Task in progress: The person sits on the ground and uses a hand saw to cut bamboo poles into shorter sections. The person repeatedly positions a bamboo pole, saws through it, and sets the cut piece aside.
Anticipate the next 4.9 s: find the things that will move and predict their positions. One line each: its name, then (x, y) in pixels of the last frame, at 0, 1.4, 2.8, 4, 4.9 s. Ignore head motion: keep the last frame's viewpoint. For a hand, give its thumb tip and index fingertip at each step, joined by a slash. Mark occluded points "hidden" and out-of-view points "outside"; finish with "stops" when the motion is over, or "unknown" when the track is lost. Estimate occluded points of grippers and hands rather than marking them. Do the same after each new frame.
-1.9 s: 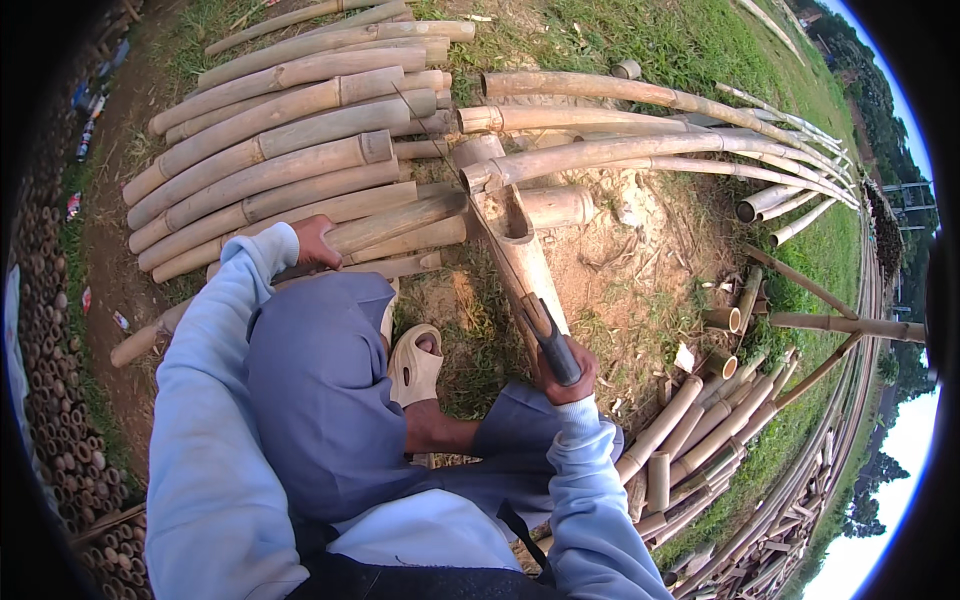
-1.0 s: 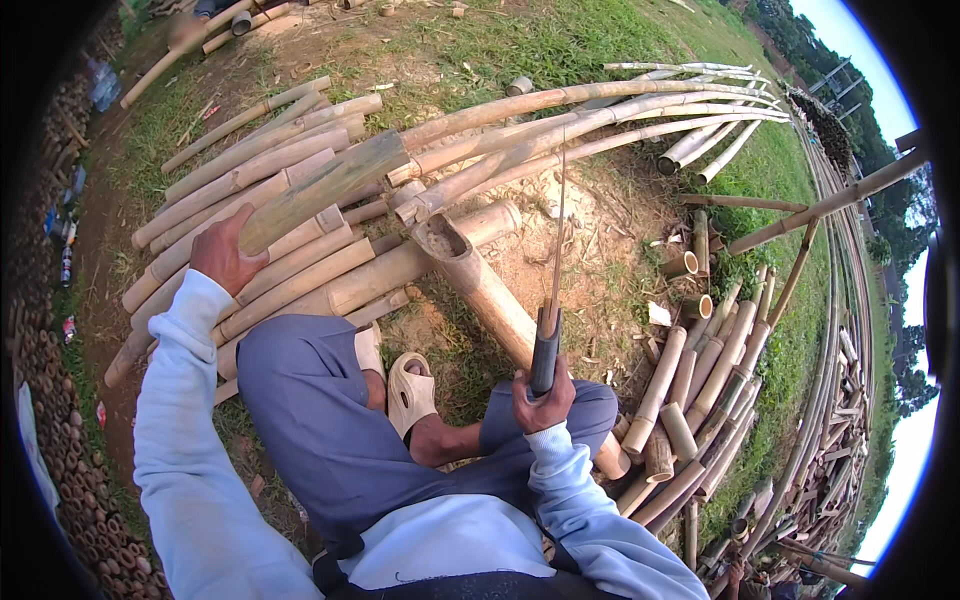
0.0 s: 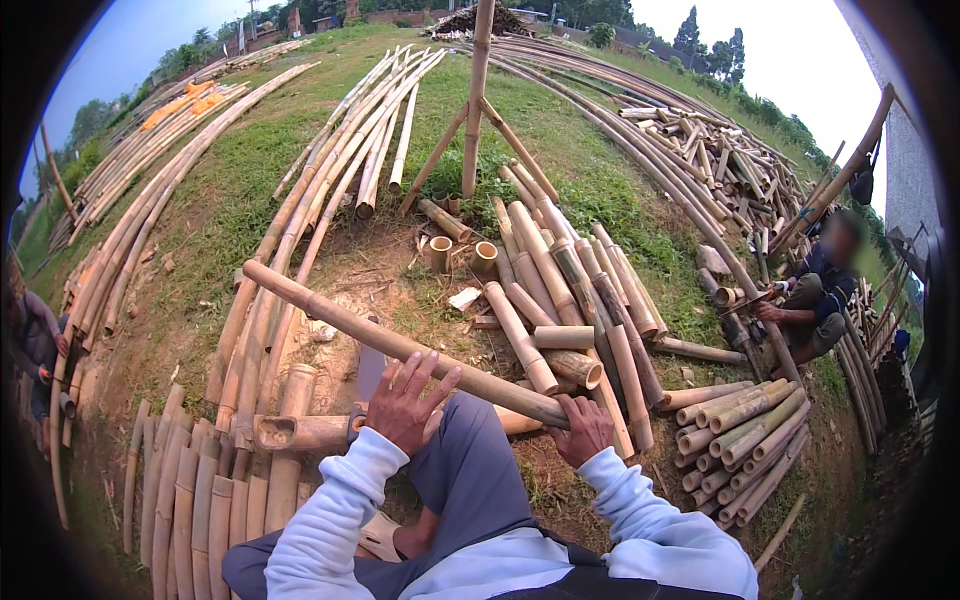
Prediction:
short greenish-tan bamboo section: (413, 352) (616, 318) (555, 309) hidden hidden
long bamboo pole: (307, 210) (307, 210) (307, 210) (282, 257) (296, 228)
left hand: (437, 410)/(456, 369) (241, 521)/(243, 522) (278, 407)/(272, 402) (252, 412)/(247, 409) (275, 386)/(272, 371)
right hand: (552, 430)/(563, 401) (651, 425)/(670, 418) (375, 498)/(368, 477) outside (237, 581)/(236, 578)

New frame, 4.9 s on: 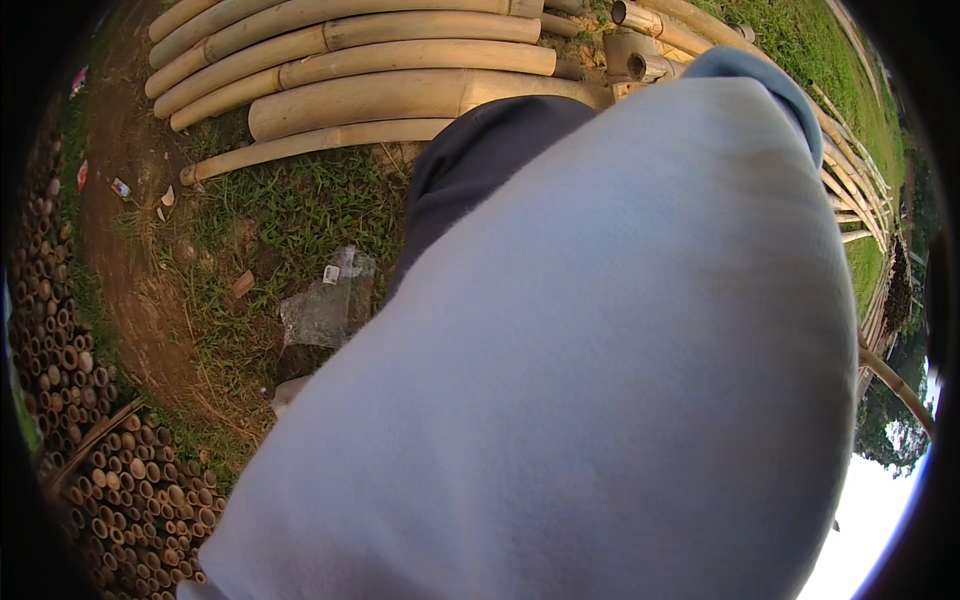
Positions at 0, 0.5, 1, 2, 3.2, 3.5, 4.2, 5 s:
long bamboo pole: (818, 135) (792, 123) (814, 137) stops
left hand: (775, 194)/(777, 173) (772, 206)/(777, 188) (759, 64)/(752, 65) (685, 72)/(675, 63) (654, 42)/(637, 34) (655, 43)/(637, 36) (655, 49)/(640, 37) (657, 51)/(644, 40)
right hand: outside/(755, 587) outside/(781, 570) (681, 375)/(694, 354) (626, 338)/(644, 335) stops

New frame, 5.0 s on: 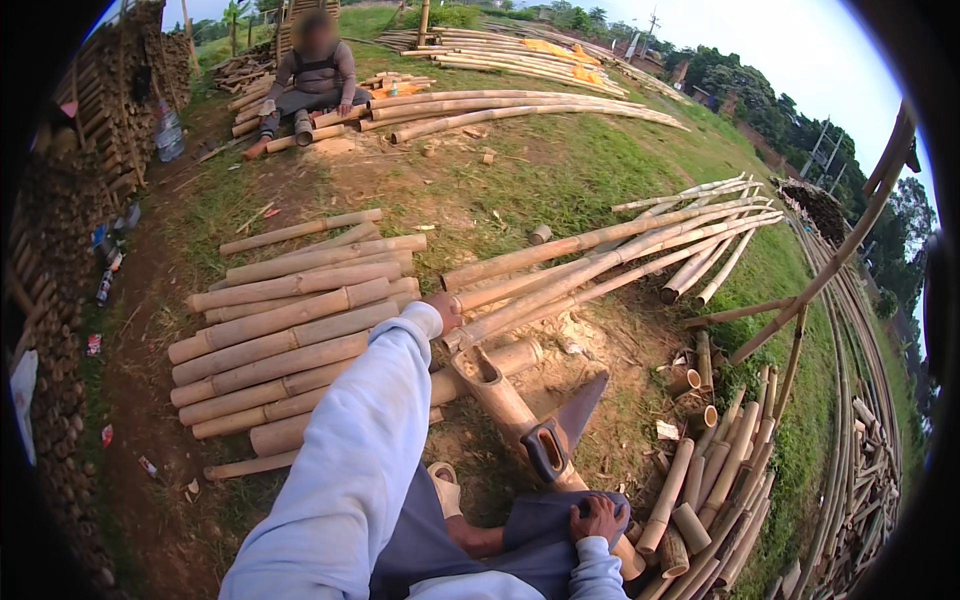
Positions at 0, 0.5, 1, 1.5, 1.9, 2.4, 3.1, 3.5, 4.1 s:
long bamboo pole: (607, 259) (607, 259) (607, 259) (607, 259) (607, 259) (595, 257) (603, 293) (605, 286) (599, 279)
left hand: (459, 325)/(453, 322) (450, 303)/(447, 307) (458, 320)/(446, 307) (478, 331)/(468, 299) (474, 348)/(464, 319) (516, 314)/(504, 286) (499, 374)/(481, 349) (495, 371)/(478, 344) (501, 342)/(493, 346)
right hand: (571, 510)/(584, 501) (575, 507)/(580, 499) (587, 502)/(607, 493) stops

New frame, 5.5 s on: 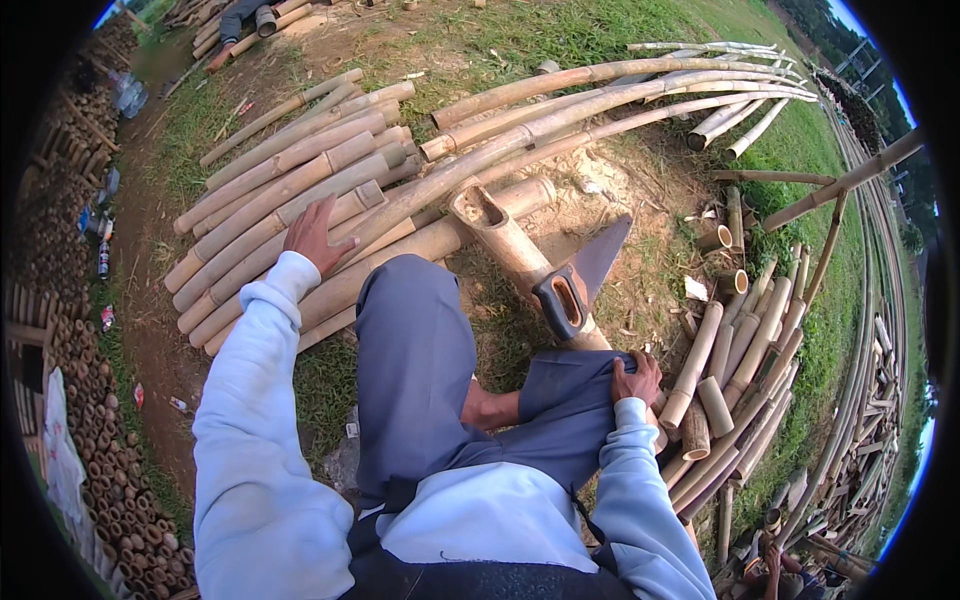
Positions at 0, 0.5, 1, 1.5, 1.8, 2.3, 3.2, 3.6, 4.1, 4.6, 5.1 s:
long bamboo pole: (525, 135) (544, 128) (563, 123) (489, 168) stops
left hand: (357, 246)/(335, 196) (427, 220)/(406, 176) (413, 224)/(404, 209) (335, 287)/(324, 266) (333, 272)/(306, 241) (509, 307)/(502, 245) (536, 316)/(543, 281) (531, 312)/(538, 274) (524, 315)/(529, 280) stops

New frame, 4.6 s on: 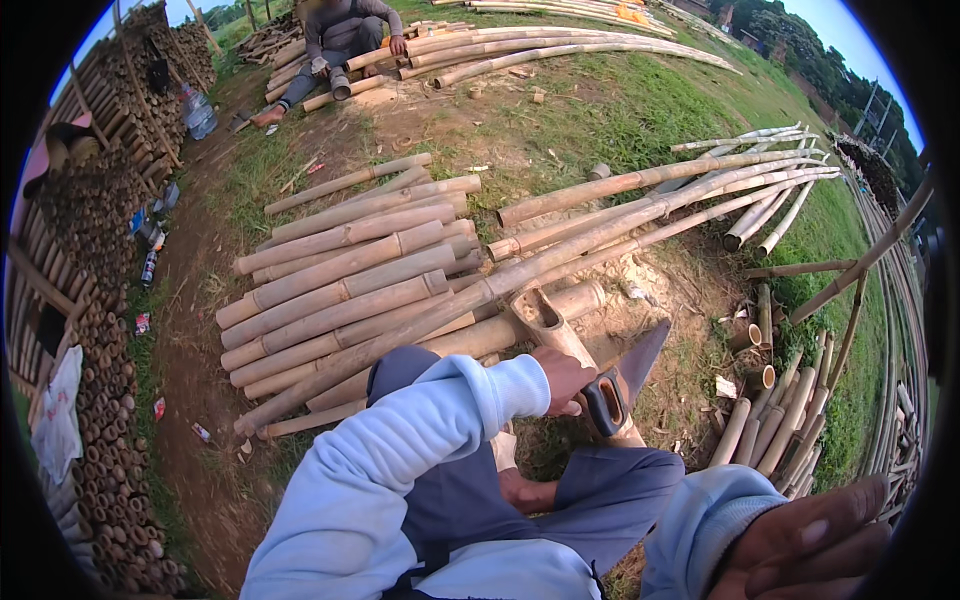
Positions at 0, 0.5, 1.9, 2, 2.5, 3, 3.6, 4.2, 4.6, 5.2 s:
thin bamboo measuring stick: (342, 412) (342, 412) (342, 412) (342, 412) (342, 412) (342, 412) (342, 412) (342, 412) (275, 405) (287, 393)
left hand: (574, 412)/(583, 380) (571, 413)/(581, 381) (569, 410)/(578, 378) (568, 410)/(578, 378) (551, 405)/(561, 373) (555, 404)/(564, 370) (377, 374)/(390, 363) (418, 413)/(405, 393) (414, 412)/(398, 390) (406, 415)/(406, 397)

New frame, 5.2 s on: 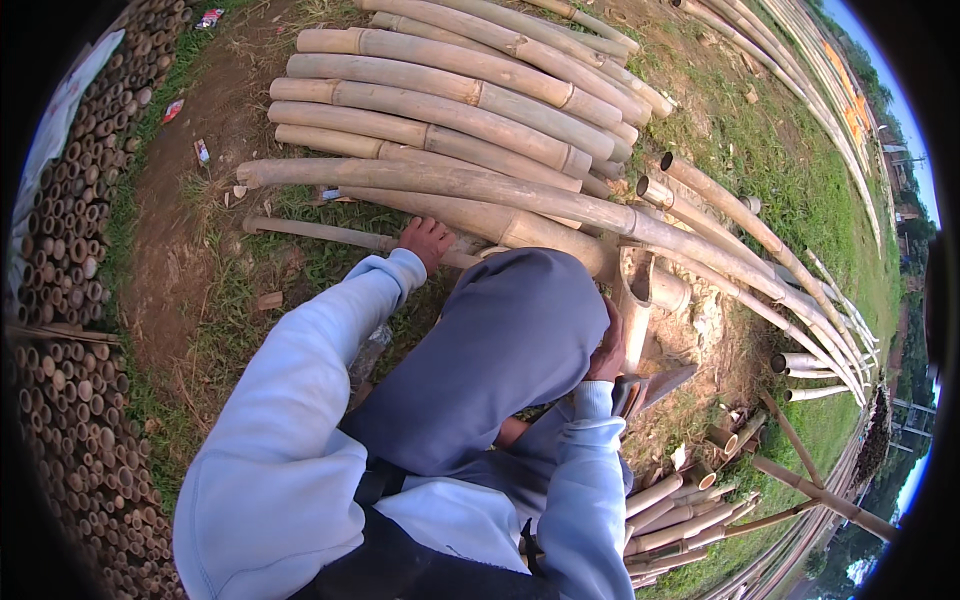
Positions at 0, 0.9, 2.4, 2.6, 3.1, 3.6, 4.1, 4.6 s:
long bamboo pole: (645, 228) (645, 228) (653, 238) (625, 225) (631, 220) stops
thin bamboo measuring stick: (402, 246) (373, 226) (667, 202) (633, 184) (608, 236) (572, 244) (570, 232) (590, 254)
left hand: (433, 257)/(446, 239) (480, 237)/(475, 194) (538, 212)/(543, 191) (529, 209)/(531, 192) (528, 211)/(536, 183) (530, 206)/(542, 174) (533, 207)/(546, 177) (526, 219)/(538, 182)
right hand: (587, 325)/(604, 299) (607, 269)/(612, 228) (607, 251)/(638, 206) (593, 420)/(604, 415) (515, 523)/(512, 523) (509, 520)/(505, 520) (494, 530)/(490, 531) (567, 513)/(565, 514)

